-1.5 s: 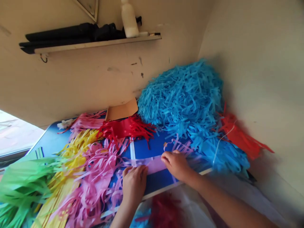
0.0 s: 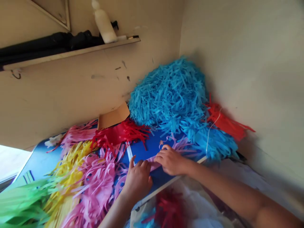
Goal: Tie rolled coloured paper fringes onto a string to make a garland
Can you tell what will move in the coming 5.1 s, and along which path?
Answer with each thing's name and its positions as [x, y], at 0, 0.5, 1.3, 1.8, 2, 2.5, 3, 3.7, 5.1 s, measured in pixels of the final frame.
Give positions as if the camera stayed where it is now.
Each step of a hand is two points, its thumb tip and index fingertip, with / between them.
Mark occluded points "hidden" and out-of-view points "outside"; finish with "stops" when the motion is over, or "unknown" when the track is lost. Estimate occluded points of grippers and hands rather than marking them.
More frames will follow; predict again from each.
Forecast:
pink paper fringe: [154, 164] [150, 161] [151, 159] [149, 160] [148, 161] [150, 160] [150, 160] [148, 159] [150, 162]
left hand: [147, 174]/[151, 169] [140, 164]/[141, 168] [141, 164]/[146, 164] [144, 162]/[146, 163] [142, 165]/[145, 166] [140, 164]/[139, 168] [140, 165]/[149, 164] [146, 162]/[148, 162] [140, 167]/[142, 169]
right hand: [163, 166]/[156, 163] [159, 156]/[161, 158] [159, 153]/[158, 154] [153, 161]/[154, 158] [155, 158]/[157, 160] [159, 152]/[162, 153] [155, 158]/[156, 158] [150, 156]/[152, 157] [159, 155]/[160, 155]

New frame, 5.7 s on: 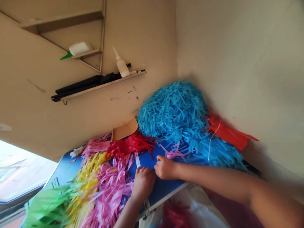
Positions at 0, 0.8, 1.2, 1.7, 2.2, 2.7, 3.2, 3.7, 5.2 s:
pink paper fringe: [156, 171] [163, 212] [159, 226] [146, 215] [154, 216] [156, 223] [169, 224] outside hidden
left hand: [153, 173]/[156, 175] [151, 204]/[154, 201] [157, 213]/[159, 204] [137, 204]/[143, 205] [149, 199]/[154, 206] [150, 200]/[154, 205] [161, 201]/[166, 205] [162, 208]/[164, 209] unknown
right hand: [157, 170]/[159, 172] [155, 204]/[159, 201] [157, 204]/[162, 201] [160, 145]/[159, 144] [160, 143]/[161, 140] [155, 173]/[156, 172] [164, 198]/[167, 193] [165, 205]/[166, 198] [218, 119]/[219, 123]

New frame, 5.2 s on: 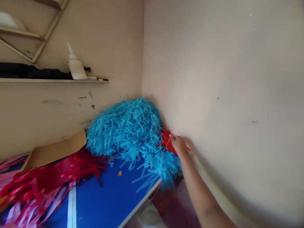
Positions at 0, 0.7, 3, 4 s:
white string: [164, 149] [107, 226] hidden hidden
right hand: [169, 136]/[170, 139] outside [99, 197]/[97, 195] outside

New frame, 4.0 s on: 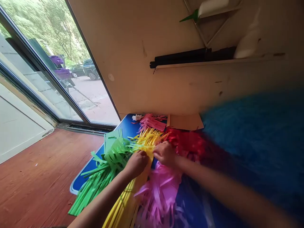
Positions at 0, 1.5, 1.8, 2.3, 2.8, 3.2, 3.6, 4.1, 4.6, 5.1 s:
yellow paper fringe: [148, 155] [148, 160] [148, 160] [148, 161] [147, 161] [145, 160] [138, 164] [142, 136] [181, 158] [236, 201]
left hand: [146, 160]/[147, 164] [144, 160]/[145, 161] [144, 160]/[145, 160] [146, 159]/[146, 160] [146, 158]/[145, 159] [147, 161]/[143, 158] [130, 150]/[128, 152] [125, 94]/[123, 97] [176, 194]/[194, 170] [218, 215]/[235, 210]
right hand: [155, 153]/[153, 152] [153, 162]/[152, 161] [151, 157]/[152, 158] [152, 159]/[149, 158] [150, 164]/[149, 161] [150, 166]/[149, 162] [149, 166]/[148, 162] [151, 166]/[152, 165] [184, 169]/[165, 158] outside

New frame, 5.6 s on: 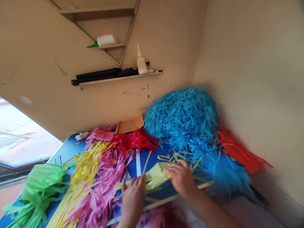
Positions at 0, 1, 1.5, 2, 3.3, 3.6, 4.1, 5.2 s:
left hand: [137, 185]/[146, 175] [151, 183]/[152, 182] [148, 176]/[149, 184] [149, 177]/[148, 185] [152, 181]/[156, 181] [150, 180]/[155, 180] [150, 177]/[154, 179] [148, 171]/[145, 178]
right hand: [170, 173]/[161, 173] [168, 169]/[171, 174] [168, 169]/[171, 171] [167, 168]/[171, 170] [165, 182]/[163, 178] [166, 177]/[166, 178] [165, 176]/[165, 175] [167, 166]/[171, 167]

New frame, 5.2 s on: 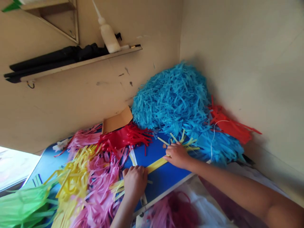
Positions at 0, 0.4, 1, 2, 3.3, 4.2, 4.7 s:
yellow paper fringe: [156, 165] [157, 164] [154, 164] [155, 164] [156, 166] [156, 166] [124, 202]
left hand: [145, 168]/[144, 175] [145, 170]/[149, 167] [148, 168]/[152, 169] [145, 169]/[147, 169] [146, 172]/[146, 175] [156, 171]/[155, 175] [155, 196]/[157, 194]
right hand: [164, 157]/[169, 157] [164, 155]/[166, 154] [158, 165]/[159, 161] [165, 157]/[166, 156] [164, 158]/[165, 158] [157, 163]/[161, 167] unknown

